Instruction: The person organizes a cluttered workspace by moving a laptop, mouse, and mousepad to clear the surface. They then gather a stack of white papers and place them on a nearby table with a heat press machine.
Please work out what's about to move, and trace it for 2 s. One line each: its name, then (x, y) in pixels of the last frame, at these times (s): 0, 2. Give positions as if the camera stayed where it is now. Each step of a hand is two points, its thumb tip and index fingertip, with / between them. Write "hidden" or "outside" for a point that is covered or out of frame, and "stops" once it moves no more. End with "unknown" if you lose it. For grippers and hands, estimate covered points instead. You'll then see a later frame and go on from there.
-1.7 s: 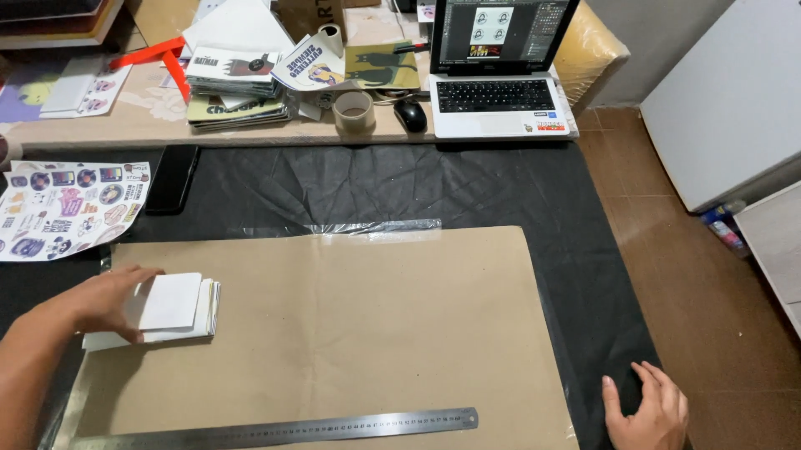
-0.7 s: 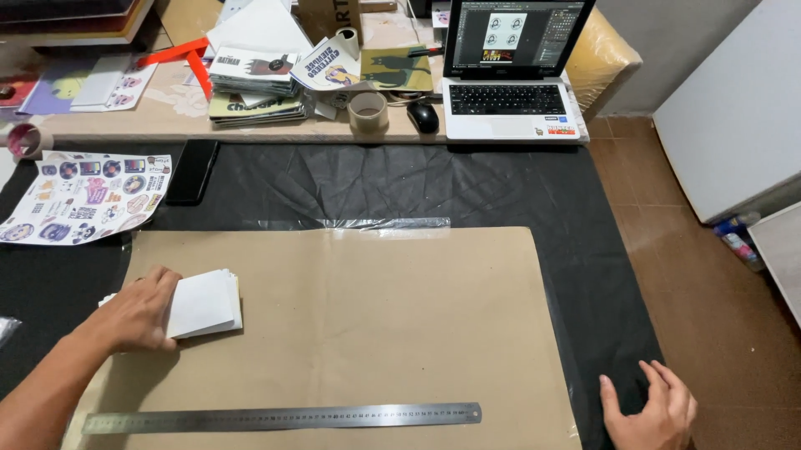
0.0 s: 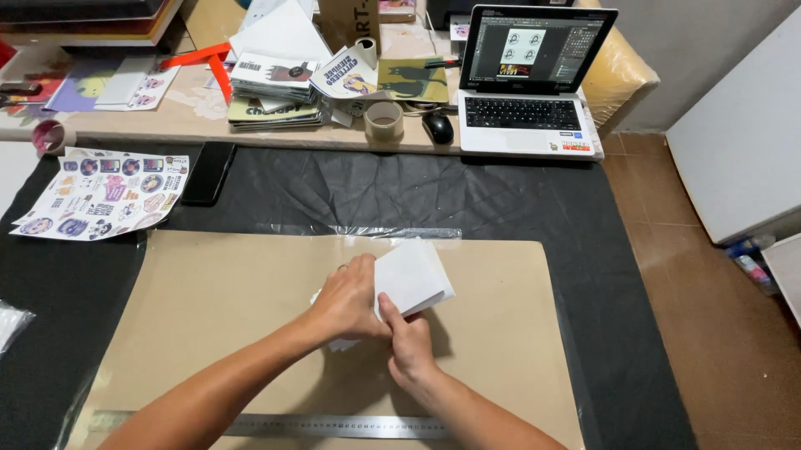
black smartphone: (208, 172) (352, 112)
left hand: (393, 327)/(373, 276) (364, 145)/(333, 122)

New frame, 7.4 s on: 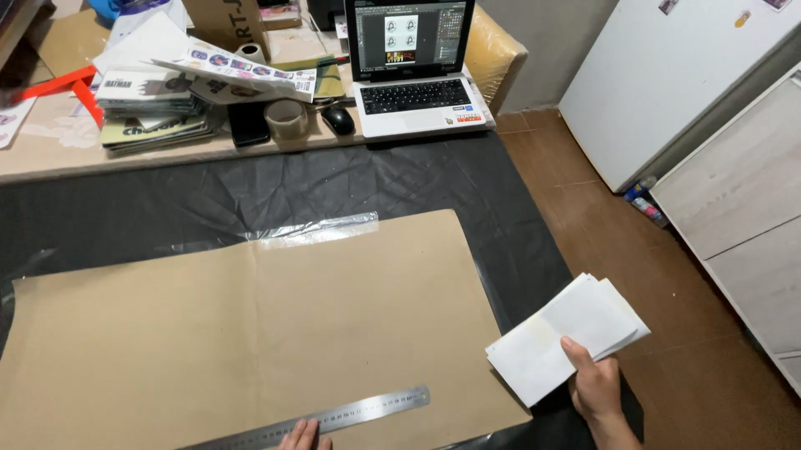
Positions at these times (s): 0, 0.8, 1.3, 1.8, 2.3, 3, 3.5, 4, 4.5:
stack of white papers: (567, 339) hidden hidden outside outside (698, 91) (528, 2) outside outside

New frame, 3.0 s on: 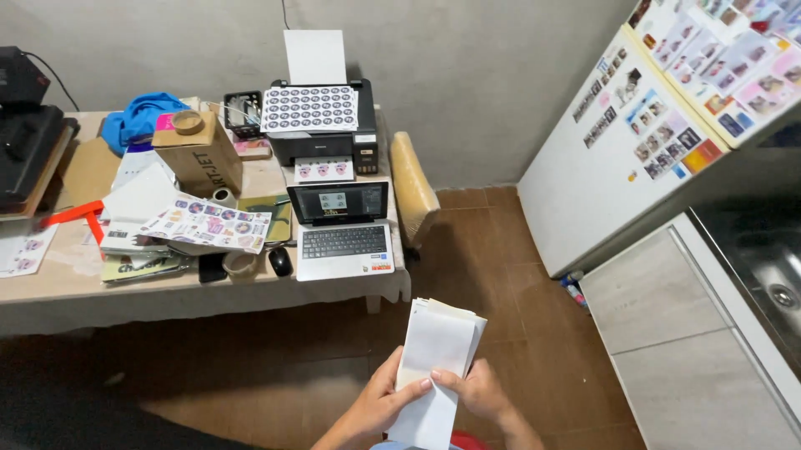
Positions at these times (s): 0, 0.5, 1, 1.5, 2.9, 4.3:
stack of white papers: (434, 371) (377, 256) (289, 184) (190, 161) (243, 167) (46, 260)
left hand: (429, 379)/(431, 359) (372, 254)/(374, 243) (284, 184)/(282, 184) (185, 161)/(189, 161) (100, 245)/(106, 249) (44, 258)/(51, 256)
right hand: (434, 373)/(432, 360) (385, 257)/(386, 251) (332, 203)/(332, 192) (306, 241)/(309, 241) (242, 180)/(256, 174) (64, 250)/(85, 244)

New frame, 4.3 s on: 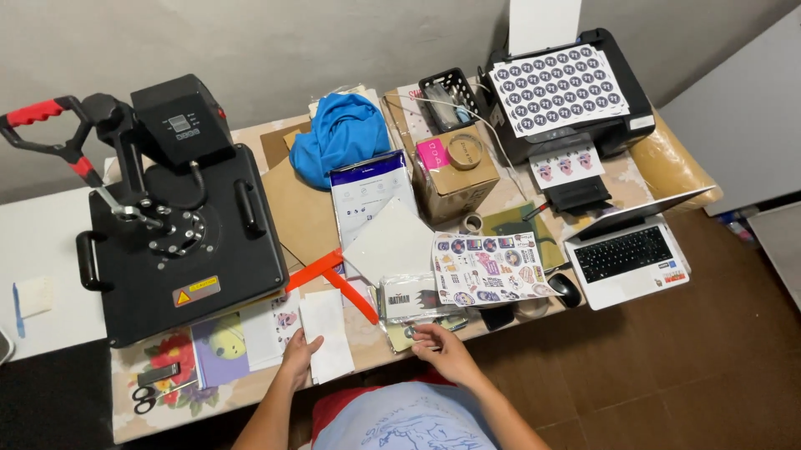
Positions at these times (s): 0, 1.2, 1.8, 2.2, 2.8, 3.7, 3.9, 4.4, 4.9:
left hand: (323, 335)/(319, 327) (265, 328)/(268, 326) (113, 280)/(59, 275) (106, 278)/(67, 270) (108, 274)/(87, 273) (239, 289)/(208, 277) (364, 310)/(350, 283) (498, 341)/(503, 331) (563, 271)/(563, 262)
right hand: (413, 348)/(412, 329) (342, 294)/(340, 309) (198, 121)/(230, 108) (200, 121)/(223, 108) (198, 120)/(213, 111) (381, 337)/(374, 351) (448, 364)/(442, 371) (546, 375)/(543, 365) (606, 353)/(603, 341)

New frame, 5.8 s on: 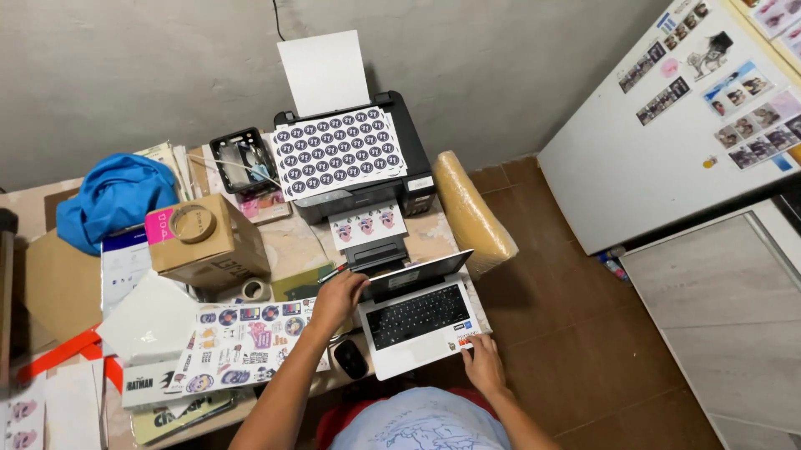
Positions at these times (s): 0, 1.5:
left hand: (370, 283)/(369, 280) (362, 263)/(360, 264)

